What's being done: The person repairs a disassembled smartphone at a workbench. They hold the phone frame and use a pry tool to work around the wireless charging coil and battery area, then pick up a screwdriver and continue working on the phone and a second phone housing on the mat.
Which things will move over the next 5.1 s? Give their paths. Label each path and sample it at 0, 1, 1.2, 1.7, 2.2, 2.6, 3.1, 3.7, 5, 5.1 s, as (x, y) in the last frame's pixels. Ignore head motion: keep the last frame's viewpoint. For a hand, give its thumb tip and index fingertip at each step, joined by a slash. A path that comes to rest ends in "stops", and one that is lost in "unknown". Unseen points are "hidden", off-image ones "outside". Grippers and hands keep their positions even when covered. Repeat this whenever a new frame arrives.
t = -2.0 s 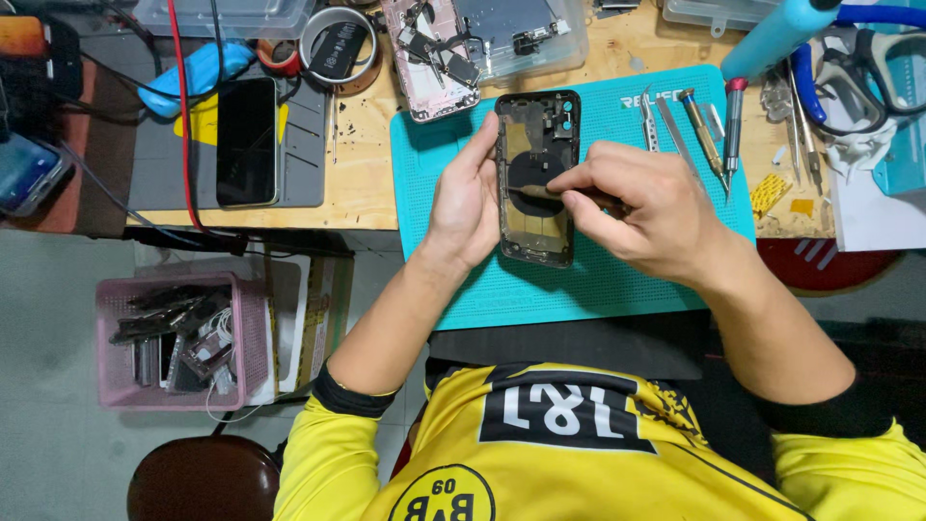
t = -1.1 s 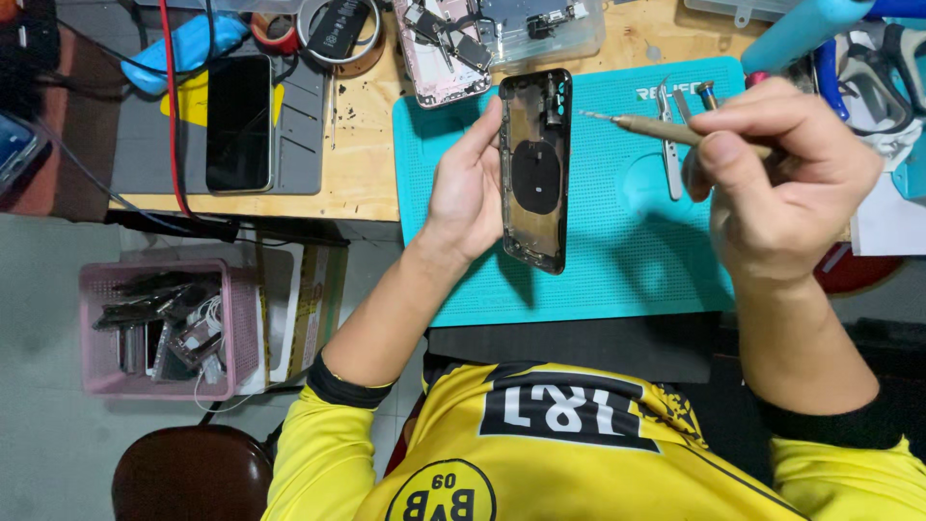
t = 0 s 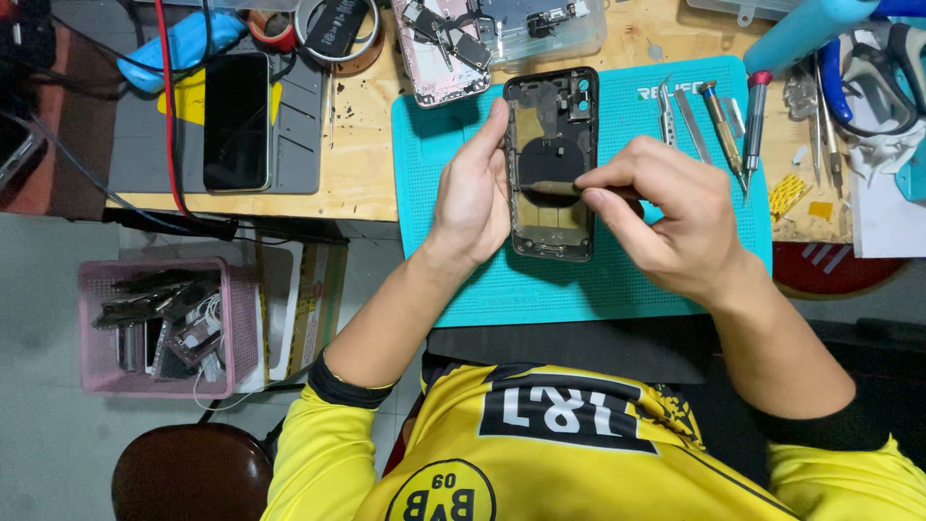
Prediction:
black phone housing with charging coil: (551, 165) (554, 162) (552, 160) (549, 152) stops
brass precision screwdriver: (582, 190) (585, 180) (584, 178) (577, 165) (573, 155) (573, 154) (575, 155) (583, 153) stops
left hand: (495, 108)/(548, 104) (498, 104)/(549, 104) (498, 101)/(548, 101) (501, 92)/(547, 96) (499, 91)/(539, 92) (497, 91)/(537, 87) (497, 89)/(538, 86) (499, 95)/(555, 95) stops
right hand: (593, 192)/(592, 183) (599, 181)/(596, 175) (597, 181)/(595, 172) (584, 168)/(586, 158) (563, 164)/(567, 153) (563, 162)/(571, 152) (567, 157)/(573, 154) (567, 159)/(576, 145) (565, 160)/(573, 153) (562, 162)/(571, 153)

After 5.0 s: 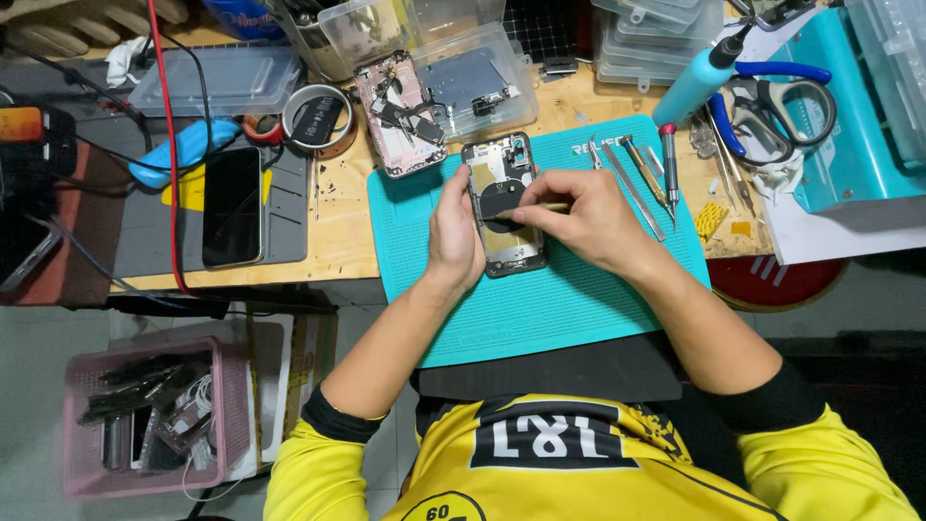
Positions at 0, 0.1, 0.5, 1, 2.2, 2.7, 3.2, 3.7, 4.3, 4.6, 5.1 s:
black phone housing with charging coil: (503, 204) (504, 205) (505, 204) (507, 204) (511, 203) (513, 203) (484, 213) (483, 215) (487, 215) stops
brass precision screwdriver: (535, 210) (535, 210) (531, 211) (534, 211) (555, 210) (578, 192) (624, 143) (609, 162) (583, 114) (564, 110) (591, 97)
left hand: (460, 169)/(510, 161) (460, 168)/(512, 162) (461, 168)/(509, 164) (462, 168)/(509, 160) (467, 167)/(518, 160) (471, 167)/(515, 160) (433, 180)/(475, 166) (430, 184)/(471, 167) (435, 182)/(477, 167) (438, 180)/(480, 167) (442, 174)/(492, 165)
right hand: (519, 214)/(527, 208) (517, 216)/(524, 208) (520, 218)/(522, 206) (518, 213)/(527, 202) (540, 216)/(546, 208) (576, 193)/(584, 190) (629, 141)/(633, 137) (601, 165)/(608, 159) (568, 124)/(570, 128) (553, 120)/(568, 134) (577, 101)/(579, 113)

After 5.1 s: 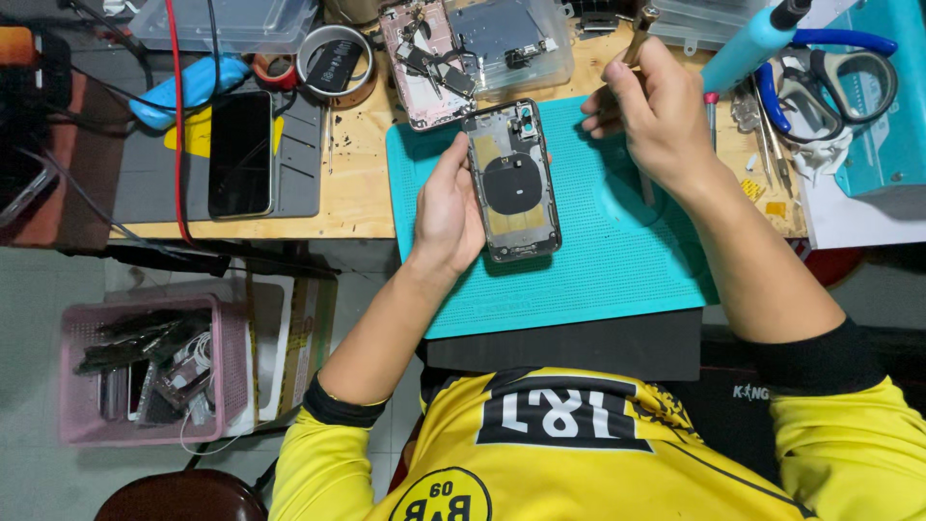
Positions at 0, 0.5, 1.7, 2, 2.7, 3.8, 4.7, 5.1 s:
black phone housing with charging coil: (512, 181) (508, 184) (505, 136) (514, 118) (569, 192) (572, 230) (564, 233) (570, 240)
brass precision screwdriver: (628, 61) (604, 72) (600, 117) (625, 89) (628, 96) (613, 111) stops
left hand: (462, 135)/(515, 129) (457, 138)/(507, 134) (441, 110)/(482, 86) (411, 109)/(475, 84) (506, 166)/(543, 169) (543, 203)/(573, 202) (540, 188)/(566, 191) (536, 207)/(567, 203)
right hand: (612, 64)/(612, 78) (592, 66)/(595, 88) (572, 131)/(568, 135) (595, 109)/(595, 112) (614, 118)/(603, 125) (598, 131)/(585, 139) (588, 139)/(575, 139) (587, 144)/(576, 143)

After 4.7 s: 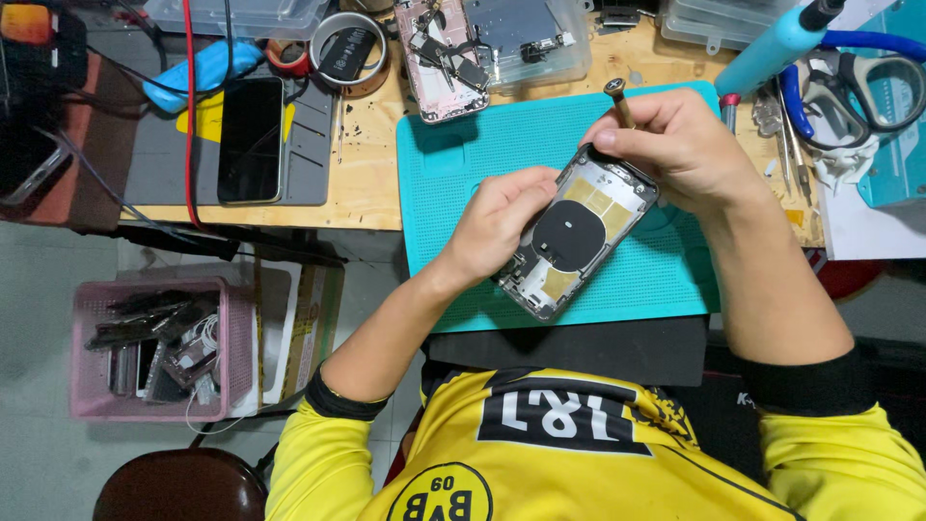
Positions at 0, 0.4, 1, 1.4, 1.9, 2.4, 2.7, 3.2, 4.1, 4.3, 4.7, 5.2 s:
black phone housing with charging coil: (574, 233) (580, 240) (576, 243) (580, 241) (571, 239) (557, 202) (561, 173) (574, 209) (578, 184) (529, 156) (532, 149) (541, 162)
brass precision screwdriver: (624, 113) (624, 114) (622, 125) (625, 118) (618, 121) (639, 104) (631, 122) (624, 150) (692, 84) (732, 82) (582, 191) (568, 208)
left hand: (552, 186)/(578, 190) (546, 205)/(578, 203) (554, 209)/(547, 226) (559, 200)/(566, 205) (555, 196)/(545, 204) (527, 173)/(534, 180) (527, 164)/(534, 145) (563, 232)/(572, 146) (536, 142)/(595, 159) (482, 104)/(574, 115) (471, 96)/(568, 99) (483, 105)/(570, 112)
right hand: (604, 137)/(589, 138) (602, 143)/(591, 142) (599, 157)/(589, 153) (601, 152)/(591, 145) (594, 154)/(588, 150) (619, 123)/(601, 131) (594, 152)/(599, 142) (594, 176)/(630, 185) (696, 33)/(657, 73) (773, 27)/(717, 61) (571, 197)/(574, 181) (553, 216)/(569, 200)

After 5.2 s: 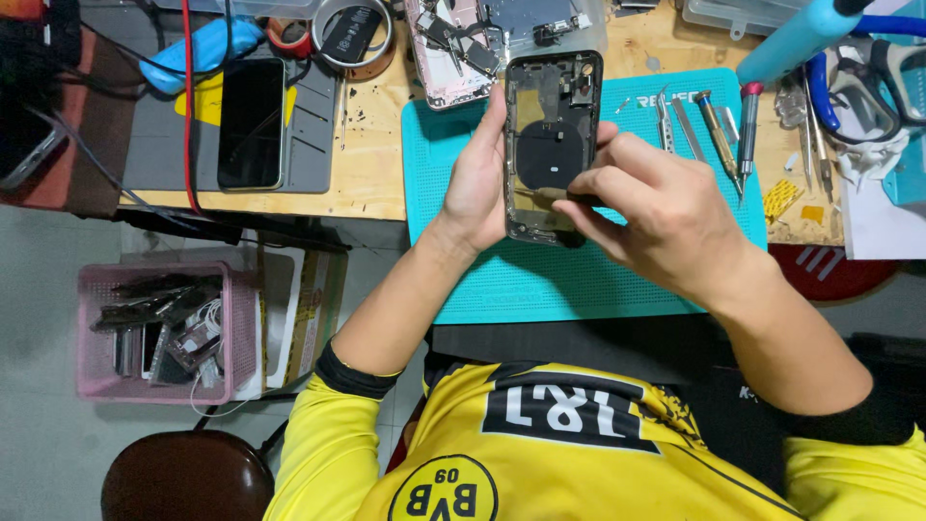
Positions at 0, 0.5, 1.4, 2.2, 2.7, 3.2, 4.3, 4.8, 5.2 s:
black phone housing with charging coil: (551, 149) (550, 151) (563, 132) (556, 129) (554, 128) (558, 133) (558, 130) (558, 122) (555, 122)
brass precision screwdriver: (579, 198) (575, 199) (584, 176) (580, 178) (580, 179) (577, 177) (583, 176) (581, 164) (582, 164)
left hand: (492, 87)/(584, 96) (490, 93)/(578, 97) (507, 69)/(598, 73) (496, 65)/(596, 79) (496, 64)/(591, 80) (508, 72)/(590, 84) (511, 69)/(593, 91) (511, 55)/(592, 79) (507, 59)/(593, 83)
right hand: (563, 207)/(581, 190) (557, 209)/(574, 193) (572, 179)/(581, 169) (570, 194)/(578, 170) (567, 193)/(575, 170) (560, 183)/(574, 170) (564, 187)/(569, 166) (568, 161)/(567, 154) (567, 164)/(566, 164)

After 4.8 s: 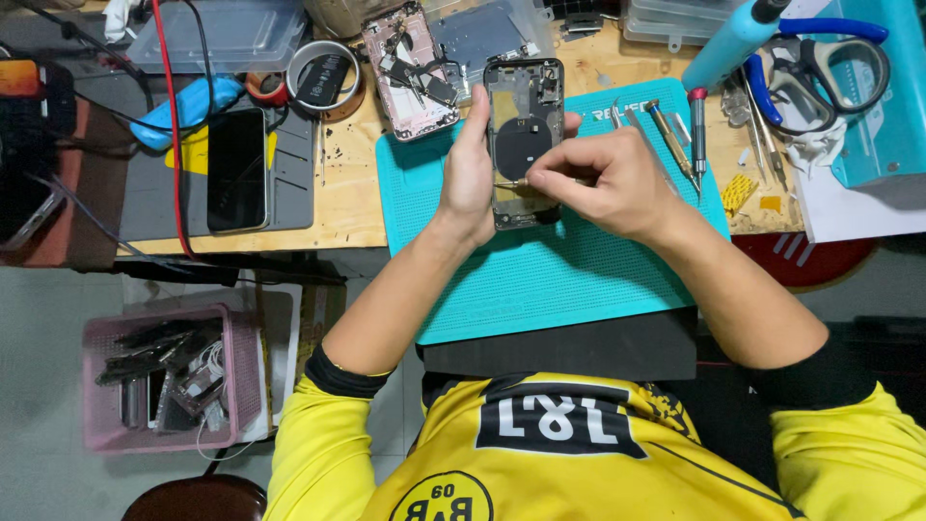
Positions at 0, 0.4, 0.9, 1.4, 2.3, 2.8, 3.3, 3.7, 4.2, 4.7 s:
black phone housing with charging coil: (524, 143) (521, 143) (521, 141) (519, 140) (480, 153) (470, 159) (469, 163) (472, 159) (488, 153) (482, 152)
brass precision screwdriver: (550, 179) (551, 180) (550, 179) (550, 183) (650, 105) (644, 95) (602, 72) (605, 74) (580, 156) (537, 202)
left hand: (472, 87)/(551, 100) (469, 90)/(552, 105) (463, 87)/(548, 95) (458, 88)/(545, 91) (421, 107)/(502, 104) (409, 114)/(489, 109) (408, 118)/(487, 114) (414, 111)/(495, 108) (423, 100)/(511, 92) (416, 106)/(502, 93)
right hand: (537, 178)/(536, 172) (536, 181)/(536, 181) (540, 183)/(544, 185) (538, 191)/(541, 184) (636, 110)/(640, 96) (640, 96)/(634, 83) (590, 77)/(592, 83) (598, 70)/(597, 75) (575, 155)/(570, 148) (528, 213)/(525, 200)

